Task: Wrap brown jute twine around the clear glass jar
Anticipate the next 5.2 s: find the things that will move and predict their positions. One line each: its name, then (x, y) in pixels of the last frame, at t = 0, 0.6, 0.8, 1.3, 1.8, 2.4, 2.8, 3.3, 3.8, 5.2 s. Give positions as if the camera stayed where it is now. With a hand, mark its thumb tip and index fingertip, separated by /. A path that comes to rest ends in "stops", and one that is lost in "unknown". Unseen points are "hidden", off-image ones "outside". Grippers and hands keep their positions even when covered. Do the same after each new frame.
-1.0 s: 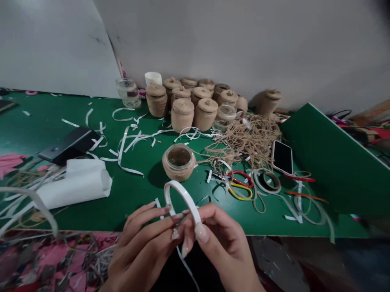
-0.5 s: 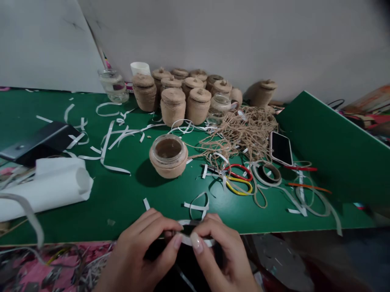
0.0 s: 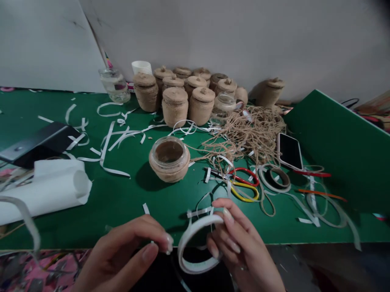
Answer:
white tape roll: (202, 243) (201, 235) (213, 195) (222, 210) (218, 206) (211, 211) (203, 215) (219, 211) (231, 167) (213, 169)
left hand: (158, 239)/(167, 235) (154, 206)/(156, 213) (135, 175)/(139, 180) (152, 172)/(146, 173) (154, 169)/(150, 170) (148, 168)/(148, 159) (148, 160)/(149, 157) (173, 183)/(171, 134) (176, 175)/(171, 155) (173, 176)/(178, 159)
right hand: (222, 209)/(209, 205) (227, 199)/(211, 194) (233, 206)/(229, 171) (204, 224)/(229, 218) (201, 221)/(225, 214) (196, 229)/(216, 222) (190, 233)/(208, 231) (197, 229)/(214, 241) (211, 186)/(217, 203) (189, 177)/(196, 187)

